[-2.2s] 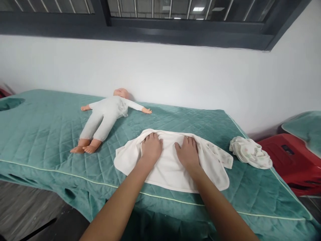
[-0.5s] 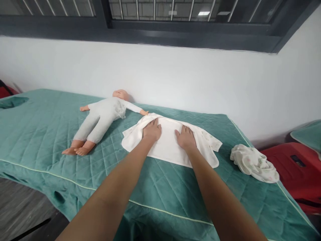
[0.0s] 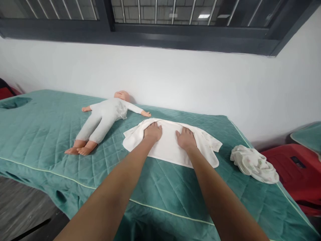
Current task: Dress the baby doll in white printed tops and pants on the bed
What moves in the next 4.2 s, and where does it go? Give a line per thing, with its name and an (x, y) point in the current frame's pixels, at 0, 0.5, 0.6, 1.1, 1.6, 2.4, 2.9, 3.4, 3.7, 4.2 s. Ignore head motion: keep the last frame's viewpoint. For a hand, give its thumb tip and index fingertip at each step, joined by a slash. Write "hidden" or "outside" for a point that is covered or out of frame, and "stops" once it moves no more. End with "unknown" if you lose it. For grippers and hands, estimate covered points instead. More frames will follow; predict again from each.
left hand: (160, 125)/(156, 123) (161, 127)/(161, 125) (164, 128)/(165, 127) (171, 132)/(166, 125) (169, 136)/(164, 129) (164, 137)/(159, 129) (162, 133)/(158, 128) (162, 137)/(157, 130) (136, 134)/(139, 129) (126, 123)/(127, 124)
right hand: (178, 131)/(185, 127) (178, 130)/(184, 126) (178, 130)/(184, 126) (177, 131)/(180, 127) (173, 137)/(179, 130) (172, 142)/(177, 135) (172, 142)/(177, 135) (170, 152)/(175, 142) (158, 162)/(162, 147) (152, 130)/(156, 124)

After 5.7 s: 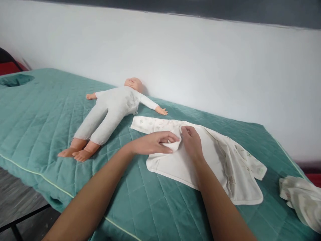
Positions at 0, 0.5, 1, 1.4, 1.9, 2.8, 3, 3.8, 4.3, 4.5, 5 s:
left hand: (173, 150)/(180, 141) (168, 161)/(178, 158) (151, 136)/(162, 128) (143, 125)/(154, 121) (137, 124)/(145, 121) (192, 168)/(178, 160) (186, 166)/(179, 160) (139, 139)/(144, 133) (151, 126)/(153, 124) (167, 128)/(162, 129) (162, 117)/(159, 120)
right hand: (183, 127)/(181, 127) (178, 139)/(177, 128) (189, 138)/(186, 129) (185, 136)/(184, 130) (188, 135)/(187, 130) (186, 133)/(186, 129) (185, 133)/(185, 129) (178, 134)/(175, 127) (173, 135)/(174, 125) (172, 135)/(176, 125) (173, 134)/(177, 125)

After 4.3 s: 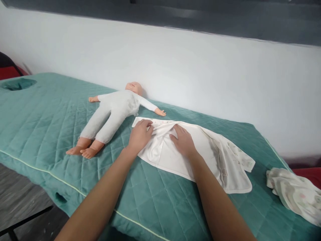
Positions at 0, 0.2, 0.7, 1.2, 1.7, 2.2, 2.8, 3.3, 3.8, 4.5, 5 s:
white printed baby top: (198, 151) (197, 151) (197, 152) (186, 151) (187, 151) (191, 153) (190, 153) (191, 153) (187, 153) (185, 150) (185, 150)
left hand: (152, 126)/(153, 124) (166, 127)/(161, 128) (161, 118)/(158, 120) (160, 122)/(161, 123) (162, 123)/(163, 124) (184, 143)/(185, 139) (175, 134)/(177, 124) (186, 145)/(184, 138) (187, 142)/(183, 132) (184, 132)/(179, 125) (182, 130)/(178, 124)
right hand: (172, 134)/(173, 125) (171, 134)/(174, 125) (172, 133)/(175, 125) (186, 133)/(192, 128) (208, 142)/(212, 133) (221, 143)/(217, 138) (224, 141)/(219, 137) (211, 143)/(212, 134) (190, 139)/(197, 132) (191, 136)/(202, 128) (192, 136)/(203, 129)

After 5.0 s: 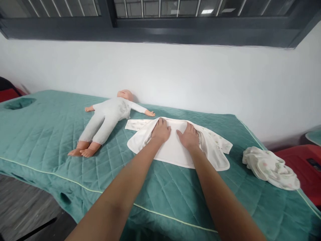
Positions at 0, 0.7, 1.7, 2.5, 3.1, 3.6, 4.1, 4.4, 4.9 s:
baby doll: (113, 111) (113, 111) (113, 111) (113, 111) (113, 111) (113, 111) (110, 109) (114, 109) (166, 119)
left hand: (169, 126)/(166, 122) (171, 130)/(164, 123) (173, 134)/(166, 127) (172, 137)/(166, 129) (172, 161)/(168, 147) (101, 140)/(104, 127) (94, 109)/(104, 113) (98, 105)/(110, 112) (157, 123)/(158, 115)

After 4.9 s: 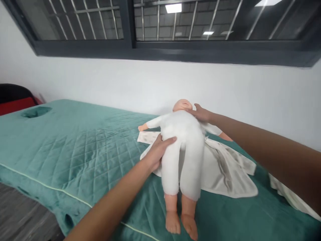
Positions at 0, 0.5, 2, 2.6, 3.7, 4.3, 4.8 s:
white printed baby top: (207, 164) (207, 164) (179, 162) (178, 162) (173, 158) (170, 158) (170, 158)
baby doll: (183, 134) (197, 147) (206, 147) (206, 149) (205, 152) (206, 151) (200, 149)
left hand: (178, 140)/(175, 129) (195, 154)/(189, 145) (160, 136)/(162, 136) (165, 134)/(167, 136) (163, 144)/(160, 142) (173, 138)/(171, 141) (186, 127)/(186, 133)
right hand: (185, 108)/(196, 104) (202, 124)/(209, 119) (170, 136)/(177, 135) (171, 139)/(177, 137) (224, 142)/(222, 141) (224, 140)/(222, 141) (215, 142)/(213, 140)

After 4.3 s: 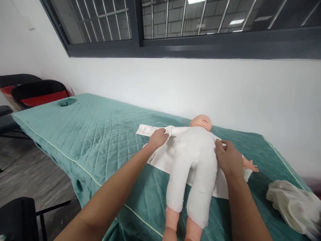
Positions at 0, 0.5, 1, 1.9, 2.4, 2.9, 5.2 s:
white printed baby top: (166, 153) (165, 152) (171, 137) (176, 142) (177, 137) (177, 137) (201, 151)
baby doll: (197, 149) (189, 145) (185, 145) (184, 146) (184, 146) (179, 143) (184, 147)
left hand: (168, 133)/(166, 136) (180, 123)/(181, 130) (193, 135)/(192, 138) (184, 166)/(181, 167) (238, 147)/(237, 147) (221, 146)/(223, 145) (199, 135)/(197, 135)
right hand: (218, 140)/(219, 142) (207, 141)/(208, 139) (197, 142)/(197, 135) (197, 143)/(197, 136) unknown

